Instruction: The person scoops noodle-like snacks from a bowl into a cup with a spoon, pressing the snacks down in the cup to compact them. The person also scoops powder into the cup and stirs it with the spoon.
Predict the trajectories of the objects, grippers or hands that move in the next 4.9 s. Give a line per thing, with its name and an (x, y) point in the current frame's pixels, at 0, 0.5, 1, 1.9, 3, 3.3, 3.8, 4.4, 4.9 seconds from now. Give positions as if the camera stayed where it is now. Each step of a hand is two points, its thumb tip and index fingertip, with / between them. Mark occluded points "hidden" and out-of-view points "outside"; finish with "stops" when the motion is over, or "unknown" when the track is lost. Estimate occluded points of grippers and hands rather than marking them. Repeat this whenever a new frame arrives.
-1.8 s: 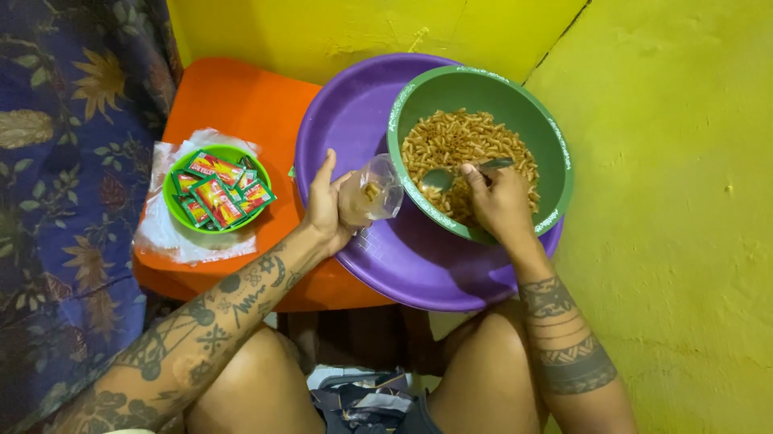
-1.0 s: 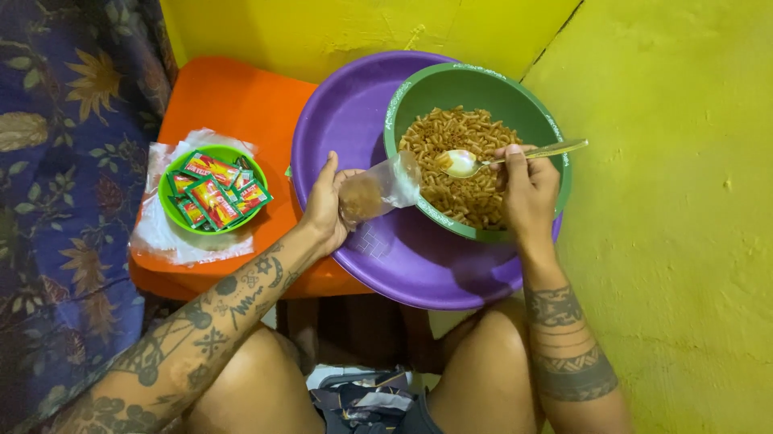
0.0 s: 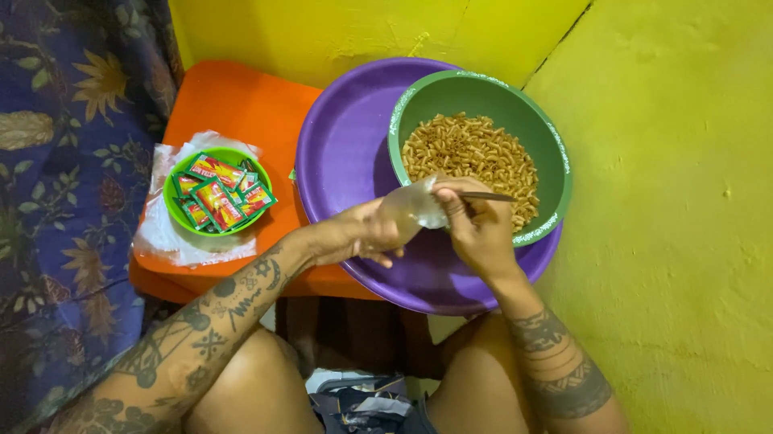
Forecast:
clear plastic snack pouch: (405, 213) (406, 224) (401, 211) (397, 212) (400, 223) (400, 226) (400, 216) (392, 197) (365, 170)
metal spoon: (457, 195) (458, 200) (447, 200) (436, 206) (436, 211) (431, 219) (437, 206) (488, 160) (517, 169)
left hand: (395, 222)/(405, 200) (403, 266)/(406, 209) (403, 254)/(402, 216) (404, 252)/(401, 221) (395, 250)/(396, 225) (395, 252)/(400, 226) (392, 244)/(394, 219) (392, 236)/(394, 208) (385, 210)/(375, 193)
right hand: (440, 190)/(429, 193) (435, 195)/(427, 203) (423, 199)/(416, 199) (419, 205)/(406, 203) (417, 209)/(410, 204) (409, 224)/(404, 223) (421, 209)/(423, 199) (494, 152)/(473, 152) (518, 166)/(502, 174)

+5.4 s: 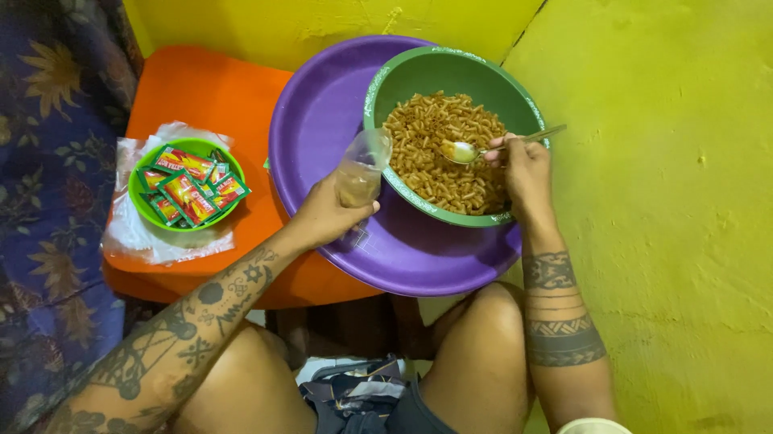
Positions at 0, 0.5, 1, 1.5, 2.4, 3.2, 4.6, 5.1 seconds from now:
clear plastic snack pouch: (361, 171) (378, 187) stops
metal spoon: (500, 143) (491, 150) (414, 189) (414, 179) (407, 195) stops
left hand: (374, 212)/(364, 185) (370, 226)/(370, 195) (375, 226)/(371, 196) (382, 226)/(374, 194) (376, 226)/(374, 198) stops
right hand: (511, 138)/(493, 144) (497, 140)/(475, 150) (406, 190)/(392, 188) (417, 184)/(407, 175) (394, 203)/(388, 205) (406, 194)/(394, 193) (397, 195)/(387, 199) (395, 195)/(384, 197)

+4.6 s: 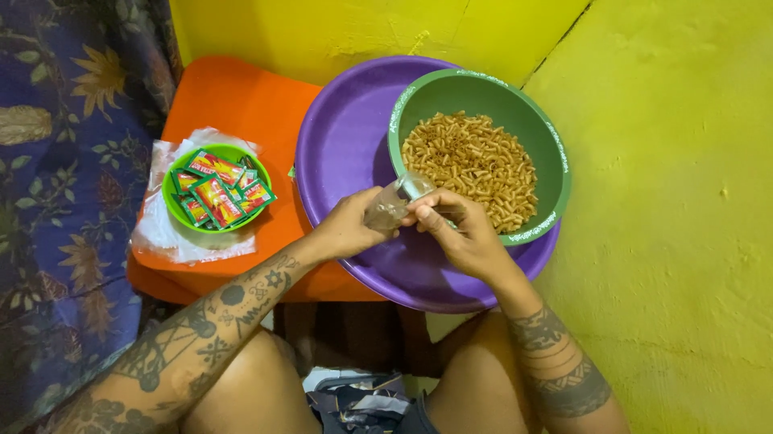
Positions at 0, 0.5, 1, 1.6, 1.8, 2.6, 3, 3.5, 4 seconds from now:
clear plastic snack pouch: (396, 204) (396, 202) (394, 204) (392, 204) (391, 202) (365, 194) (373, 191) (389, 206) (397, 207)
metal spoon: (428, 210) (427, 211) (427, 214) (425, 215) (425, 202) (497, 163) (517, 159) (498, 170) (504, 178)
left hand: (393, 238)/(391, 210) (392, 239)/(395, 209) (393, 237)/(395, 210) (396, 238)/(396, 211) (398, 236)/(394, 202) (389, 208)/(386, 178) (387, 239)/(388, 205) (389, 250)/(392, 211) (382, 253)/(386, 218)
right hand: (417, 210)/(408, 213) (416, 210)/(405, 211) (418, 217)/(401, 215) (413, 218)/(398, 216) (433, 200)/(413, 198) (515, 156)/(497, 157) (535, 157)/(520, 151) (520, 159)/(496, 166) (525, 160)/(498, 172)

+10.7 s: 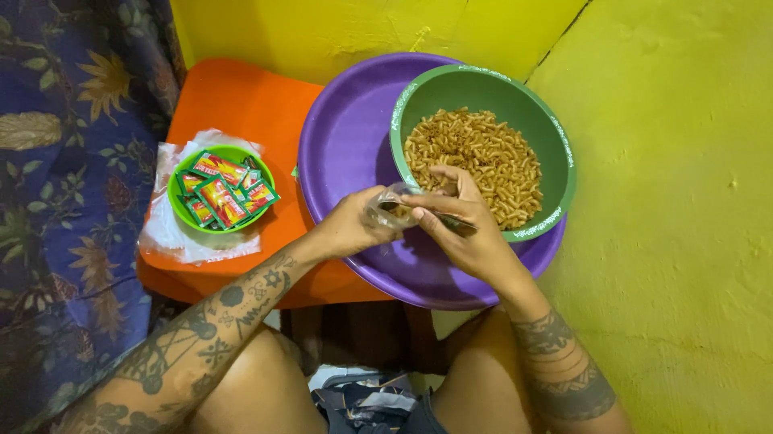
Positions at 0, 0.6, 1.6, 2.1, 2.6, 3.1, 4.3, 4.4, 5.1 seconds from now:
clear plastic snack pouch: (394, 209) (405, 217) (398, 210) (354, 153) (384, 185) (389, 188) (394, 207) stops
metal spoon: (428, 215) (460, 201) (447, 215) (535, 155) (486, 155) (514, 158) (434, 209) (429, 211) (426, 218)
left hand: (404, 243)/(403, 213) (405, 279)/(409, 233) (404, 252)/(411, 204) (388, 194)/(384, 154) (392, 219)/(380, 179) (384, 223)/(379, 189) (399, 233)/(398, 198) (403, 242)/(402, 201) (403, 238)/(400, 200)
right hand: (416, 212)/(402, 197) (432, 197)/(420, 195) (418, 209)/(408, 200) (540, 145)/(514, 139) (479, 152)/(469, 177) (507, 152)/(489, 159) (425, 200)/(411, 198) (413, 208)/(407, 219) (414, 216)/(403, 223)

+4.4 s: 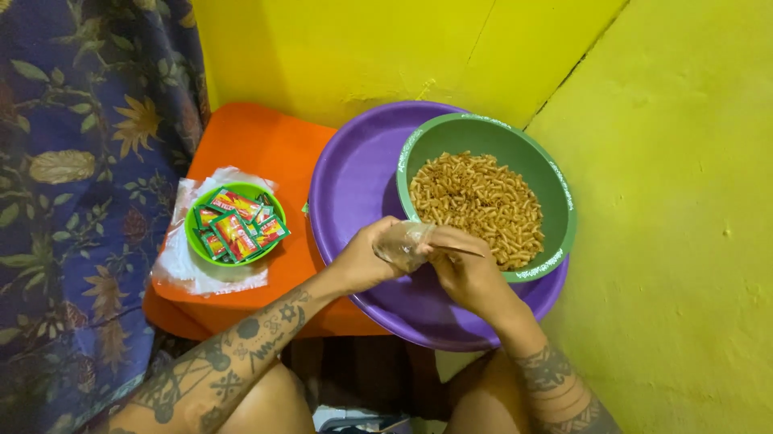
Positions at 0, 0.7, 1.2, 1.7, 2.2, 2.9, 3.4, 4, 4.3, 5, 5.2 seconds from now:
metal spoon: (438, 247) (436, 254) (441, 247) (447, 250) (452, 257) (451, 256) (447, 255) (444, 260) (453, 258) (437, 257) (440, 260)
left hand: (411, 275)/(412, 236) (411, 271)/(410, 235) (407, 267)/(408, 233) (409, 271)/(413, 236) (406, 265)/(407, 238) (404, 264)/(407, 237) (405, 264)/(406, 236) (405, 272)/(408, 243) (406, 273)/(409, 243) (408, 276)/(411, 245) (407, 290)/(419, 250)
right hand: (424, 244)/(418, 254) (424, 251)/(414, 258) (427, 245)/(420, 246) (442, 241)/(430, 235) (425, 247)/(416, 242) (429, 244)/(419, 240) (423, 247)/(416, 244) (420, 253)/(415, 251) (427, 249)/(418, 243) (423, 251)/(412, 252) (422, 253)/(417, 251)

